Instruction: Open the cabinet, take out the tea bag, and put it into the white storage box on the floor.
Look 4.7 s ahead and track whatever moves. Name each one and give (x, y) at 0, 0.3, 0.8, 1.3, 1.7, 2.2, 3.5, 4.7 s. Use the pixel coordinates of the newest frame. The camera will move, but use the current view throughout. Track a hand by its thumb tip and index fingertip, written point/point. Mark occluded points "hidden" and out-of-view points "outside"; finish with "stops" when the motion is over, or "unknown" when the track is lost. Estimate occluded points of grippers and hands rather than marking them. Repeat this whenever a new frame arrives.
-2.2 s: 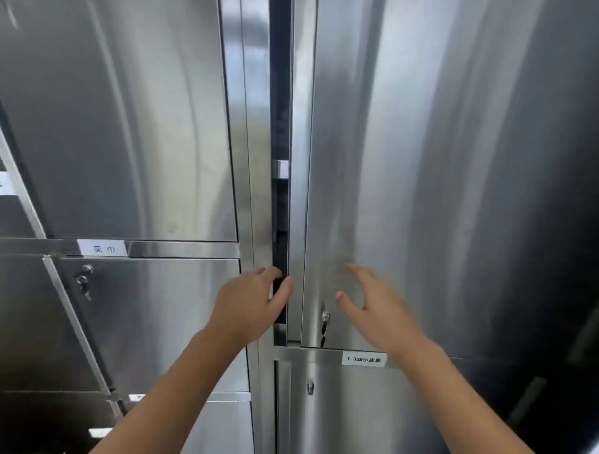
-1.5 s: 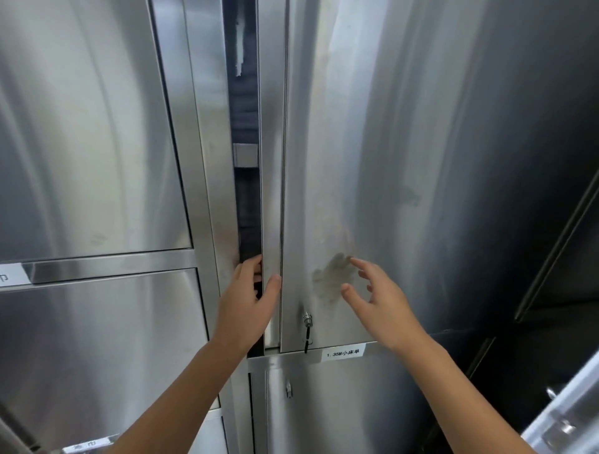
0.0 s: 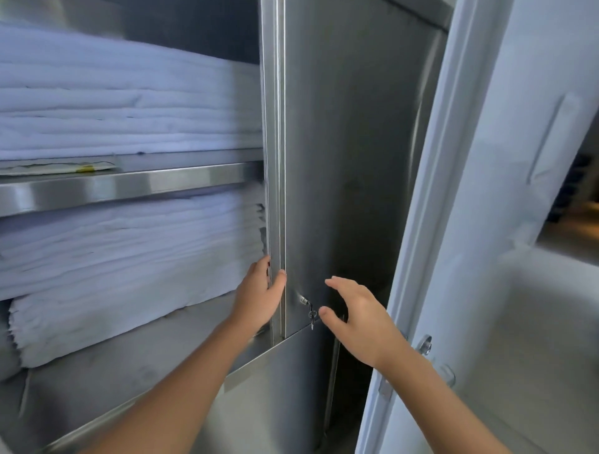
stainless steel sliding cabinet door: (346, 168) (365, 169) (377, 168) stops
white and yellow tea bag packet: (56, 168) (56, 168) (56, 168) (56, 168) (56, 168) (56, 168) (56, 168) (59, 185)
left hand: (282, 271)/(270, 256) (300, 275)/(291, 261) (181, 303)/(173, 293) (64, 330)/(50, 309) (83, 233)/(81, 229) (170, 176)/(167, 185) (52, 195)/(49, 194) outside
right hand: (321, 306)/(326, 275) (335, 308)/(339, 279) (236, 301)/(241, 272) (118, 322)/(121, 282) (154, 235)/(158, 200) (228, 185)/(231, 157) (130, 206)/(131, 171) (97, 193)/(88, 177)

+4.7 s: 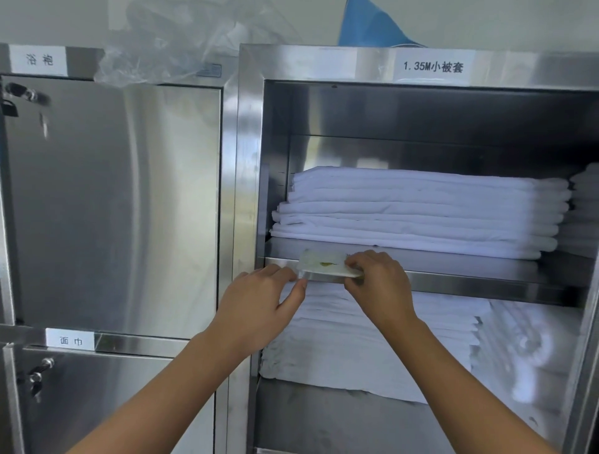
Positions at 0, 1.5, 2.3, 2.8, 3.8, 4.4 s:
white and yellow tea bag packet: (328, 265) (275, 407) hidden hidden hidden hidden
left hand: (302, 281)/(299, 283) (229, 444)/(222, 433) unknown
right hand: (350, 279)/(348, 266) (297, 414)/(301, 418) unknown

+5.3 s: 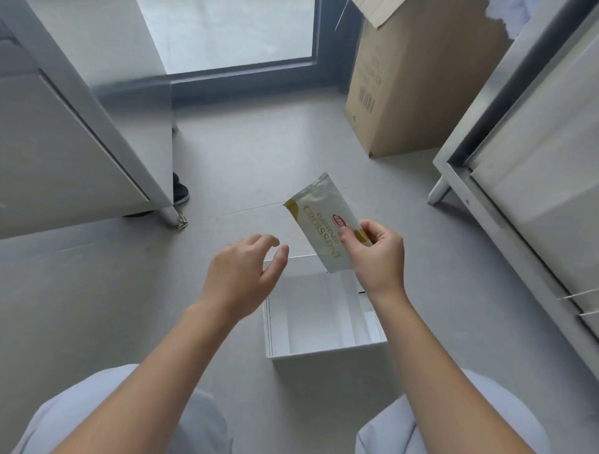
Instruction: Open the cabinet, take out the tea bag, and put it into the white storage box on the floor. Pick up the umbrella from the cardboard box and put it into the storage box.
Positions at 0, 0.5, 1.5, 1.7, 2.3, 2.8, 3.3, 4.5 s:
white and yellow tea bag packet: (327, 224) (313, 245) (305, 303) stops
left hand: (285, 247)/(280, 250) (279, 259)/(271, 259) (271, 290)/(264, 290) (273, 288)/(266, 288) (273, 290)/(265, 290) (297, 243)/(286, 240) (306, 244)/(292, 243) unknown
right hand: (342, 227)/(342, 235) (331, 248)/(332, 254) (310, 302)/(321, 296) (305, 306)/(314, 296) (302, 307)/(316, 294) (333, 239)/(341, 227) (334, 251)/(343, 233) unknown

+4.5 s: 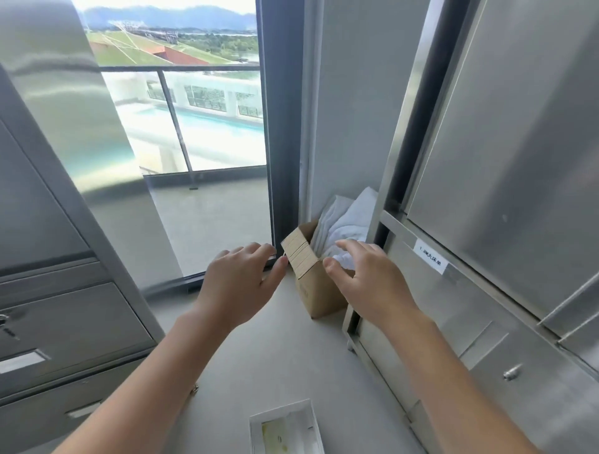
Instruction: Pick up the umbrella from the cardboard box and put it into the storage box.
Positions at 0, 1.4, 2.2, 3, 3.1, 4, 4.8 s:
left hand: (283, 259)/(274, 258) outside unknown
right hand: (329, 257)/(336, 244) outside unknown

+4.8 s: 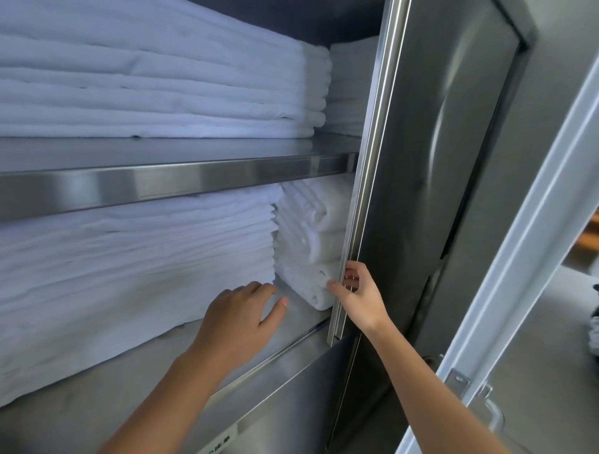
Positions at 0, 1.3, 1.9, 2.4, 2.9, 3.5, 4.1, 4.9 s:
stainless steel sliding cabinet door: (431, 159) (330, 202) (206, 236) (123, 249) (131, 240) (105, 288) (105, 288) hidden
left hand: (281, 299)/(273, 296) outside outside outside outside outside unknown
right hand: (328, 281)/(341, 263) (171, 407)/(178, 346) outside/(12, 434) outside outside outside unknown

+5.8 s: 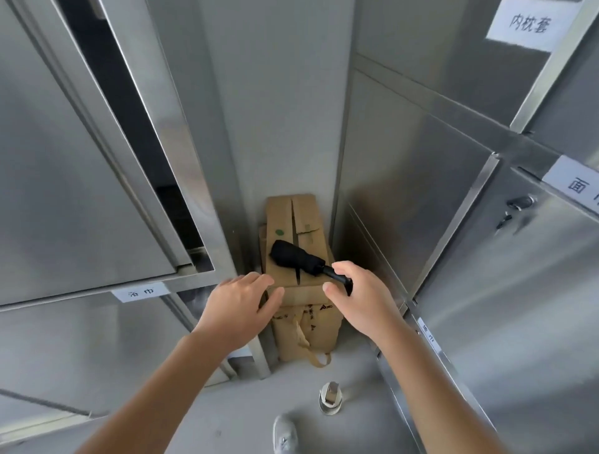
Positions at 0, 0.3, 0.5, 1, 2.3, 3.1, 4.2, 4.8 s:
black folded umbrella: (302, 259) (302, 259) (302, 259) (293, 255) (322, 212) (338, 178) (326, 244) (213, 369)
left hand: (282, 288)/(275, 284) (291, 266)/(286, 266) (292, 247)/(288, 250) (292, 238)/(289, 246) (305, 207)/(301, 210) (306, 178)/(301, 182) (306, 276)/(295, 273) outside
right hand: (327, 281)/(331, 260) (321, 255)/(325, 241) (316, 246)/(321, 235) (299, 246)/(308, 243) (331, 217)/(334, 214) (341, 188)/(345, 180) (350, 271)/(350, 255) (248, 451)/(247, 423)

